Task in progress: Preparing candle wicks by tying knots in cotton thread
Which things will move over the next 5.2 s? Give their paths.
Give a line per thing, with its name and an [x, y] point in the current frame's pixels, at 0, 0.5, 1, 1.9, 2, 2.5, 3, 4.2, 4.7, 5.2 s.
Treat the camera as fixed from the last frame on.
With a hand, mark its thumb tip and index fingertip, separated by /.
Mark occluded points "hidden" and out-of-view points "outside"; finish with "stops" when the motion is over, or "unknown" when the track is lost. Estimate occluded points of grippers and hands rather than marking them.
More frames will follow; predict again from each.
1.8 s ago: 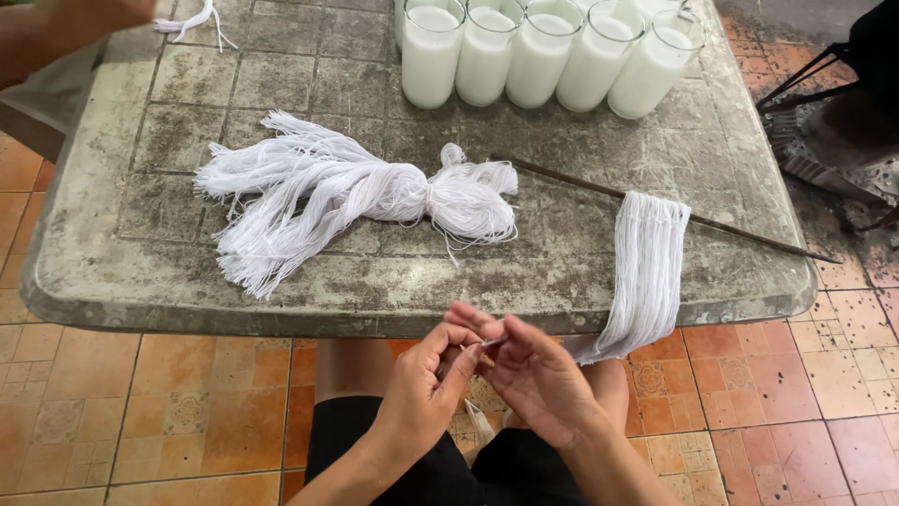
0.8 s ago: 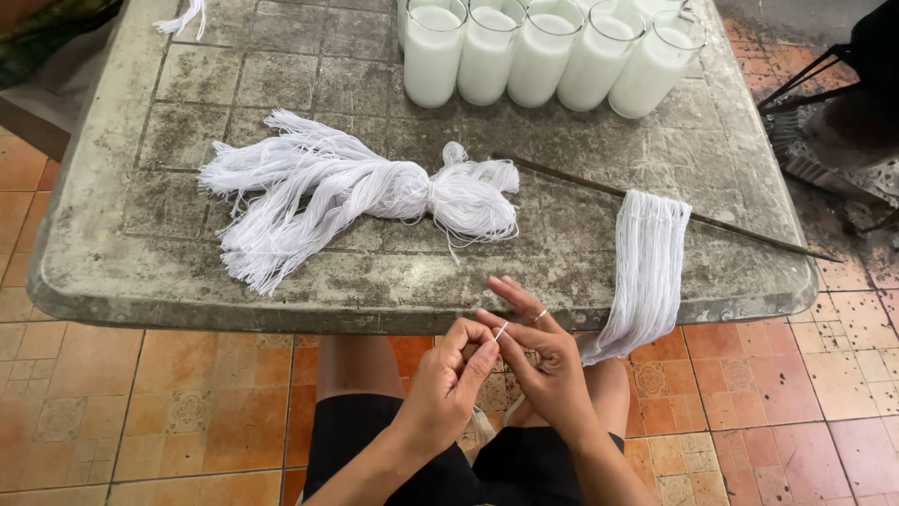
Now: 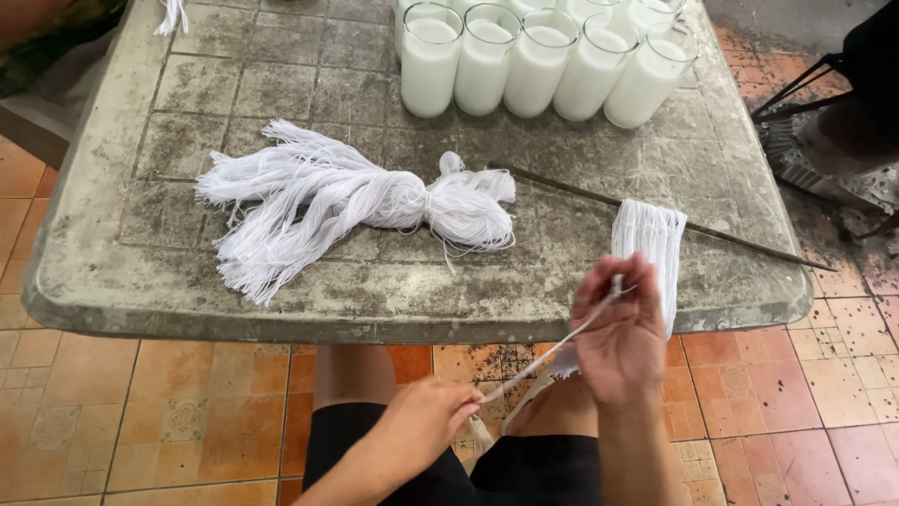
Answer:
thin bunch of white cotton wick strands: [555, 349] [526, 304] [527, 311] [518, 308] [518, 310] [511, 354] [505, 368] [717, 389] [610, 285] [507, 276]
left hand: [486, 402]/[488, 394] [533, 323]/[518, 309] [520, 335]/[512, 341] [511, 323]/[515, 314] [513, 327]/[515, 320] [503, 356]/[497, 375] [518, 380]/[493, 377] [457, 231]/[475, 179] [435, 275]/[430, 297] [379, 253]/[379, 247]
right hand: [644, 269]/[635, 260] [557, 280]/[527, 277] [542, 298]/[530, 261] [518, 314]/[471, 298] [519, 318]/[475, 305] [526, 346]/[522, 395] [522, 356]/[512, 389] [792, 392]/[799, 378] [770, 286]/[769, 296] [661, 281]/[650, 299]

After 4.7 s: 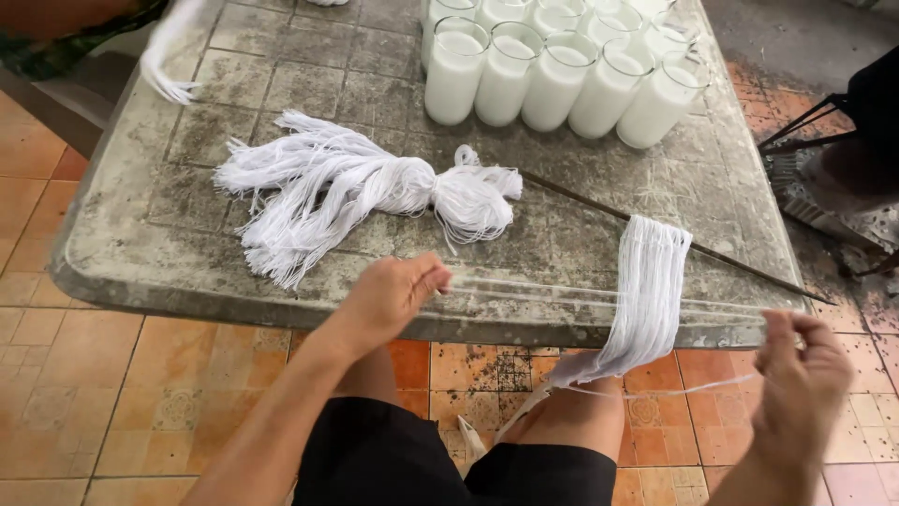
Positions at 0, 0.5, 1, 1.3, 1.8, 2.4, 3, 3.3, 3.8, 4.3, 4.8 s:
thin bunch of white cotton wick strands: [618, 299] [518, 284] [416, 265] [412, 263] [414, 265] [415, 263] [417, 265] [470, 275] [404, 306] [430, 377] [462, 368]
left hand: [448, 278]/[441, 300] [394, 254]/[394, 248] [404, 270]/[394, 267] [395, 251]/[387, 250] [405, 266]/[393, 260] [408, 261]/[393, 256] [406, 260]/[395, 250] [411, 268]/[404, 272] [392, 326]/[394, 307] [445, 359]/[399, 346] [467, 349]/[457, 330]
right hand: [775, 311]/[774, 322] [670, 298]/[657, 315] [416, 269]/[425, 266] [417, 270]/[426, 267] [417, 270]/[426, 268] [419, 269]/[426, 267] [417, 268]/[425, 266] [551, 252]/[528, 278] [404, 305]/[396, 295] [490, 362]/[491, 357] [492, 352]/[487, 336]

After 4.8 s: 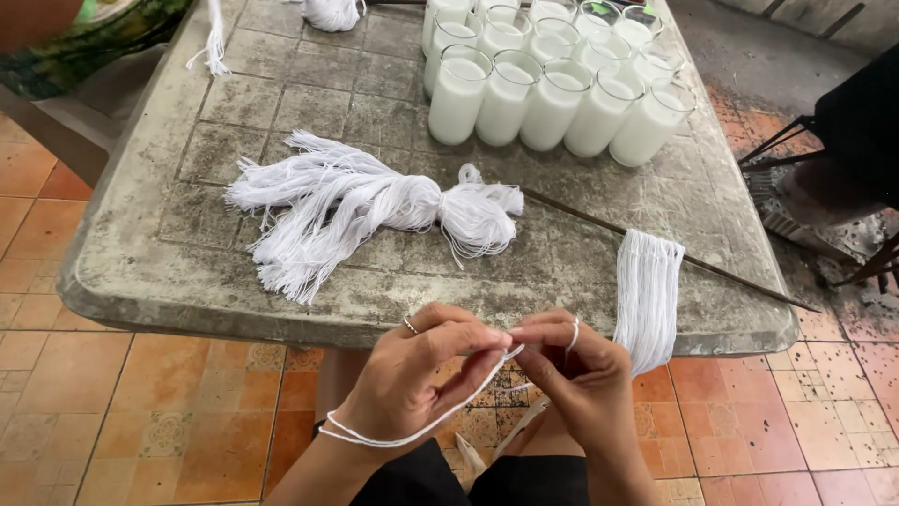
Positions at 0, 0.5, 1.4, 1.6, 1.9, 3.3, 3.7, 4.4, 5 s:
thin bunch of white cotton wick strands: [492, 372] [502, 367] [502, 319] [505, 322] [505, 327] [514, 334] [506, 342] [513, 349] [507, 356]
left hand: [498, 352]/[493, 333] [503, 353]/[501, 329] [509, 352]/[518, 339] [501, 334]/[501, 325] [499, 332]/[496, 324] [493, 342]/[490, 346] [497, 344]/[491, 353] [508, 346]/[501, 349] [494, 343]/[498, 355]
right hand: [516, 357]/[511, 342] [513, 357]/[506, 352] [512, 321]/[518, 326] [512, 327]/[514, 334] [514, 332]/[505, 337] [518, 332]/[507, 336] [508, 346]/[505, 335] [517, 351]/[515, 352] [512, 360]/[521, 362]

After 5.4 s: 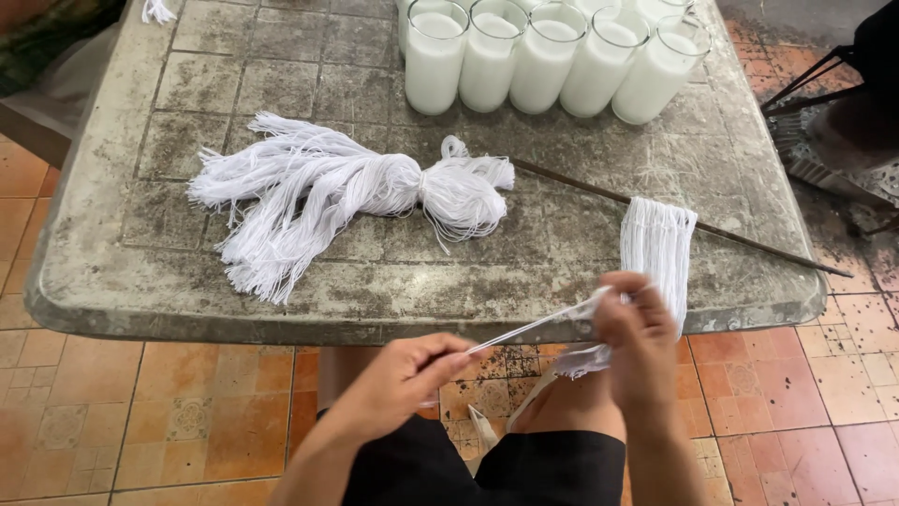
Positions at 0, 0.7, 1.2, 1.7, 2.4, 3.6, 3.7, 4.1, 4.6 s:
thin bunch of white cotton wick strands: [534, 325] [566, 390] [459, 315] [457, 352] [506, 315] [496, 318] [490, 317] stops
left hand: [464, 360]/[482, 345] [433, 301]/[436, 297] [443, 317]/[446, 320] [470, 347]/[473, 345] [527, 426]/[518, 436] [485, 321]/[480, 328] [478, 316]/[474, 326] [464, 306]/[463, 313] [460, 304]/[463, 311]
right hand: [598, 302]/[604, 301] [724, 313]/[770, 313] [465, 321]/[472, 322] [468, 346]/[467, 346] [513, 314]/[515, 308] [507, 315]/[504, 319] [507, 317]/[504, 323] [505, 322]/[498, 332] [504, 330]/[496, 327]

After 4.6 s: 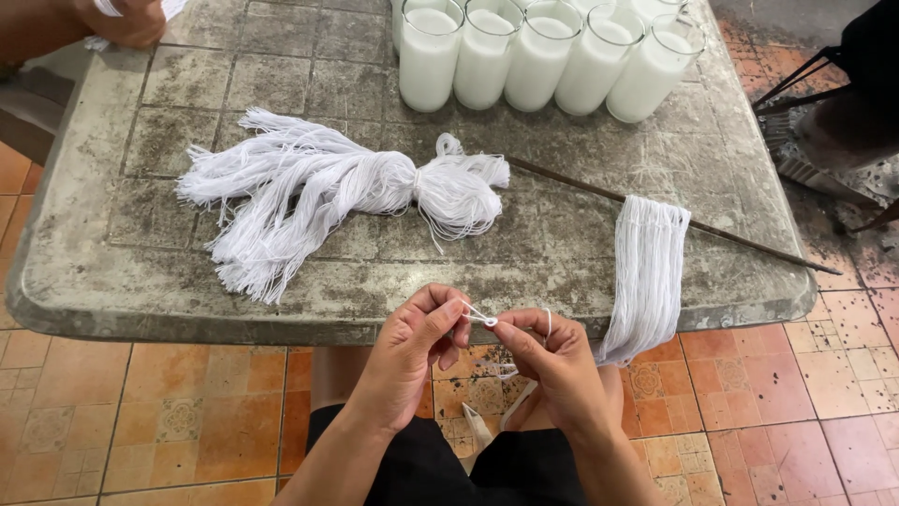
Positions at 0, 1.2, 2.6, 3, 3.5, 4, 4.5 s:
thin bunch of white cotton wick strands: [485, 318] [488, 341] [500, 220] [512, 217] [587, 235] [647, 290] [722, 359]
left hand: [460, 305]/[463, 313] [481, 332]/[471, 325] [467, 232]/[459, 226] [456, 224]/[451, 222] [473, 227]/[469, 222] [439, 232]/[449, 198] [469, 329]/[482, 343]
right hand: [503, 331]/[496, 328] [477, 367]/[486, 381] [470, 218]/[470, 219] [487, 215]/[488, 226] [590, 231]/[588, 245] unknown

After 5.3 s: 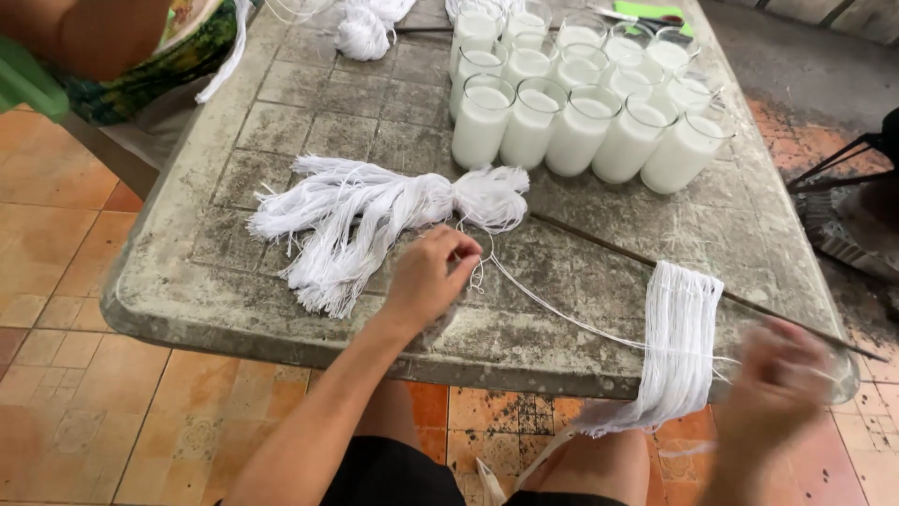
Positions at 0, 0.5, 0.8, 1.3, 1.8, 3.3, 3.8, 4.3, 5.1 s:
thin bunch of white cotton wick strands: [702, 358] [581, 331] [549, 299] [496, 287] [494, 287] [521, 339] [585, 425] [566, 420] [556, 398]
left hand: [477, 264]/[476, 258] [435, 258]/[439, 250] [475, 270]/[481, 263] [498, 280]/[497, 274] [492, 278]/[491, 272] [481, 315]/[475, 270] [576, 433]/[581, 410] [560, 424]/[563, 412] [538, 453]/[546, 350]
right hand: [747, 335]/[755, 340] [501, 276]/[509, 278] [502, 286]/[521, 285] [489, 296]/[508, 293] [490, 296]/[508, 293] [525, 355]/[543, 347] [585, 433]/[609, 430] [563, 428]/[560, 408] [529, 416]/[537, 402]

